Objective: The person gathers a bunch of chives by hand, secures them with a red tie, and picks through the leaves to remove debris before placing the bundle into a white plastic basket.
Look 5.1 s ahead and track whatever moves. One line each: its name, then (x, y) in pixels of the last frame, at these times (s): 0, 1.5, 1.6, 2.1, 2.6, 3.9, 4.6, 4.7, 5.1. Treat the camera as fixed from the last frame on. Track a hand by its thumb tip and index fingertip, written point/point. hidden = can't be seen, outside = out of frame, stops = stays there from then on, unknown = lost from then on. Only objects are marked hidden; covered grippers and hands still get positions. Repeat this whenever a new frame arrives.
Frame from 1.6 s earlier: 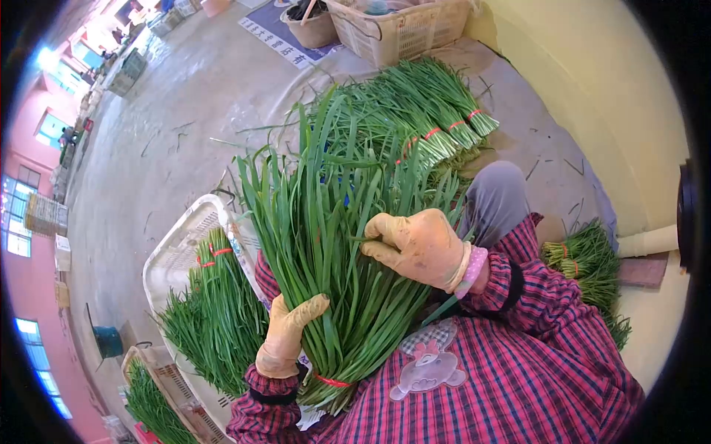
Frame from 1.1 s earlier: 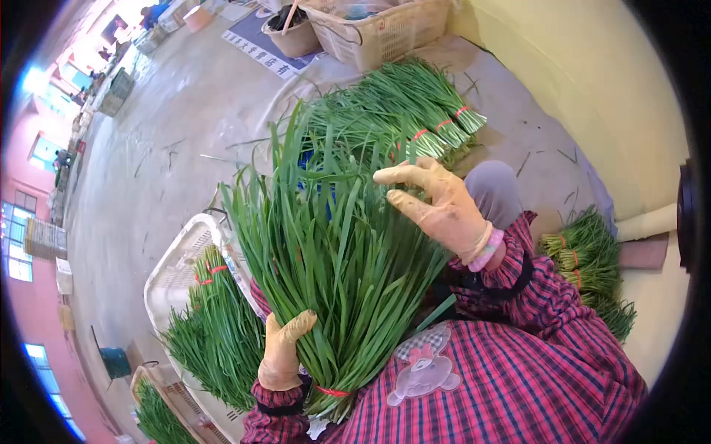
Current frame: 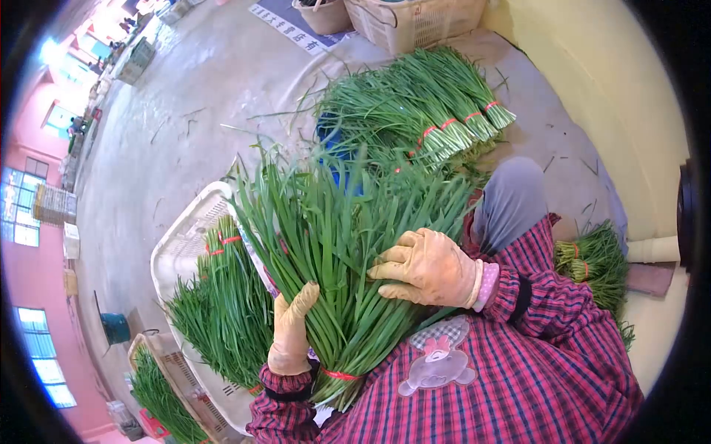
chive bundle with red tie: (339, 272) (325, 249) (325, 248) (323, 237) (359, 172) (367, 148) (386, 167) (386, 170) (372, 169)
left hand: (312, 286)/(315, 271) (303, 261)/(301, 244) (302, 261)/(299, 244) (267, 251)/(282, 231) (333, 215)/(329, 192) (377, 189)/(360, 167) (375, 206)/(358, 183) (373, 209)/(356, 186) (364, 189)/(348, 174)
right hand: (384, 294)/(378, 273) (383, 218)/(384, 226) (393, 218)/(385, 225) (410, 249)/(413, 257) (374, 210)/(382, 162) (408, 255)/(435, 170) (424, 178)/(434, 148) (431, 177)/(463, 129) (413, 226)/(440, 152)

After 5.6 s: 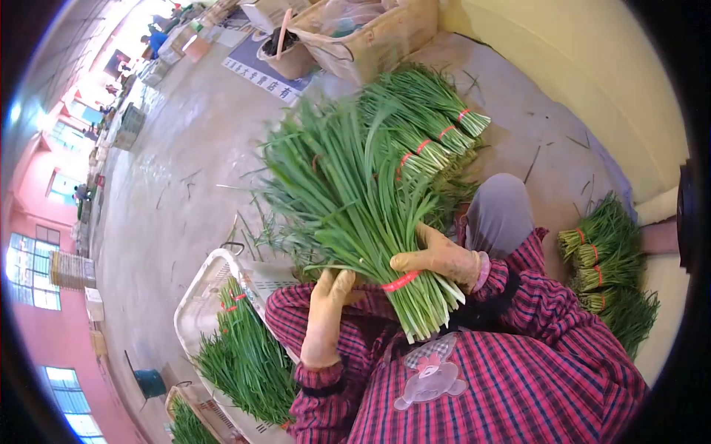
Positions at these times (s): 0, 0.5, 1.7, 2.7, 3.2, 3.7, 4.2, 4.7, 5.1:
chive bundle with red tie: (358, 211) (346, 210) (310, 317) (311, 316) (313, 322) (316, 329) (312, 338) (314, 336) (317, 333)
left hand: (351, 271)/(356, 265) (325, 246)/(325, 232) (295, 346)/(298, 333) (318, 359)/(295, 333) (322, 366)/(274, 332) (324, 370)/(275, 339) (316, 373)/(278, 343) (325, 374)/(301, 357) (323, 375)/(315, 371)
right hand: (392, 258)/(384, 230) (377, 237)/(369, 210) (365, 368)/(334, 347) (320, 313)/(316, 294) (309, 315)/(309, 313) (309, 319)/(307, 316) (283, 343)/(271, 340) (294, 352)/(287, 346) (302, 204)/(282, 179)

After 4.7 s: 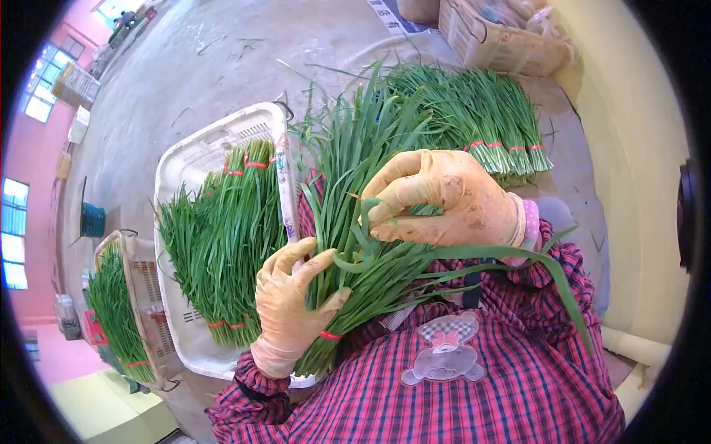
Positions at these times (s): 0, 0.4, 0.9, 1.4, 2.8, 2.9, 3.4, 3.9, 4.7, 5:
left hand: (339, 291)/(331, 256) (333, 291)/(331, 281) (336, 295)/(335, 278) (335, 293)/(332, 265) (347, 307)/(332, 257) (346, 310)/(345, 271) (340, 297)/(341, 290) (348, 305)/(321, 261) (364, 313)/(311, 241) (356, 314)/(310, 242)
right hand: (385, 236)/(377, 223) (527, 93)/(514, 64) (368, 267)/(357, 249) (381, 267)/(378, 251) (387, 307)/(386, 299) (390, 311)/(383, 298) (390, 249)/(381, 239) (344, 296)/(337, 279) (348, 291)/(342, 284) (353, 293)/(347, 289)

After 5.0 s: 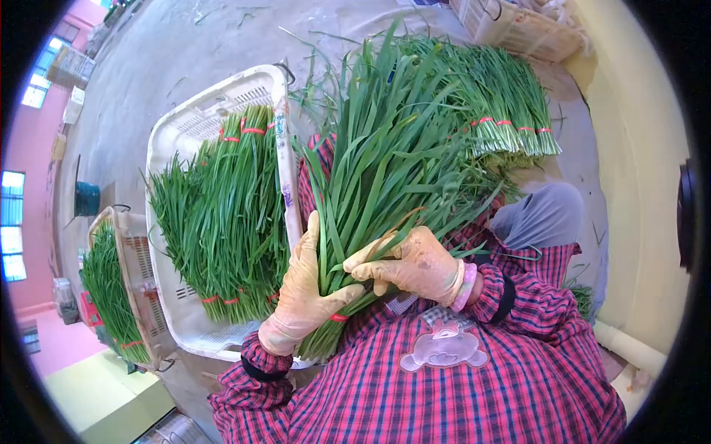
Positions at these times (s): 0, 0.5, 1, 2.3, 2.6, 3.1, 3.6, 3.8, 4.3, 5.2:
chive bundle with red tie: (367, 209) (368, 210) (373, 216) (378, 192) (364, 189) (355, 185) (361, 181) (351, 180) (346, 182) (352, 171)
left hand: (359, 293)/(310, 213) (365, 292)/(313, 211) (362, 294)/(309, 216) (350, 241)/(336, 191) (320, 226)/(315, 197) (304, 225)/(300, 198) (345, 242)/(309, 179) (316, 226)/(308, 197) (315, 224)/(305, 197) (329, 223)/(311, 192)
right hand: (358, 272)/(351, 266) (385, 245)/(377, 242) (502, 153)/(491, 150) (557, 176)/(550, 163) (406, 259)/(388, 220) (404, 260)/(394, 235) (370, 237)/(361, 202) (380, 240)/(371, 218) (365, 179)/(371, 165) (335, 164)/(345, 154)

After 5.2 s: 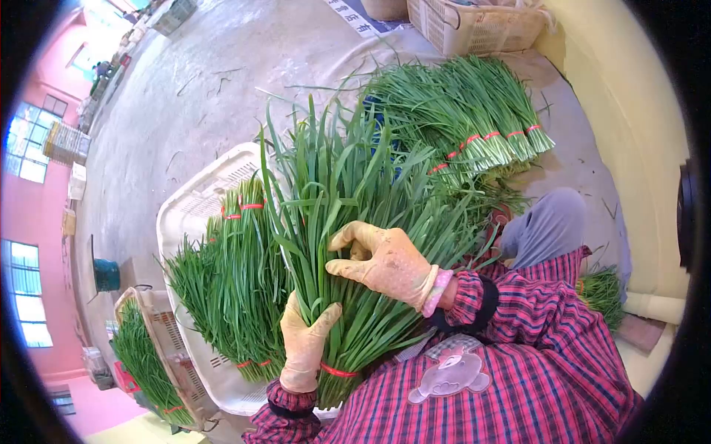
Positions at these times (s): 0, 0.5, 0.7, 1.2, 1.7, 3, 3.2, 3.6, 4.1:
chive bundle with red tie: (350, 255) (348, 255) (348, 257) (351, 257) (352, 258) (350, 270) (346, 270) (345, 271) (356, 271)
left hand: (339, 305)/(320, 279) (342, 308)/(321, 282) (339, 308)/(319, 283) (340, 308)/(320, 283) (338, 308)/(317, 281) (345, 304)/(299, 262) (326, 302)/(307, 277) (317, 302)/(300, 279) (346, 316)/(297, 266)
right hand: (333, 265)/(340, 248) (331, 267)/(333, 246) (338, 269)/(337, 248) (338, 271)/(334, 257) (401, 196)/(397, 181) (382, 332)/(369, 282) (400, 350)/(384, 311) (397, 351)/(381, 312) (393, 297)/(385, 276)

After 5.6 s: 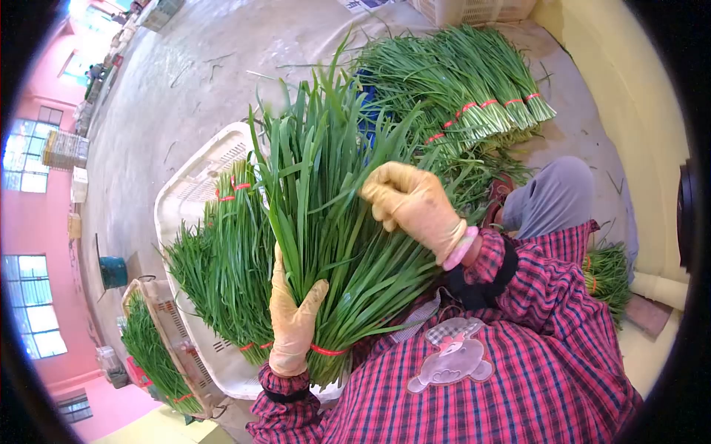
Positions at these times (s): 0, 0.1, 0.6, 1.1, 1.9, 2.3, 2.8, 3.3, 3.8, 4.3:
chive bundle with red tie: (336, 239) (336, 237) (350, 234) (364, 230) (357, 229) (350, 231) (337, 225) (325, 234) (330, 236) (330, 236)
left hand: (325, 285)/(285, 241) (325, 285)/(285, 241) (370, 317)/(322, 251) (362, 310)/(325, 245) (349, 306)/(310, 249) (336, 296)/(294, 240) (307, 279)/(290, 246) (286, 284)/(283, 266) (297, 279)/(289, 259) (298, 279)/(288, 259)
right hand: (364, 188)/(366, 197) (382, 165)/(378, 173) (450, 230)/(438, 221) (502, 177)/(488, 168) (445, 206)/(438, 203) (464, 189)/(455, 194) (370, 314)/(350, 286) (401, 269)/(381, 242) (409, 257)/(391, 244) (371, 277)/(378, 260)

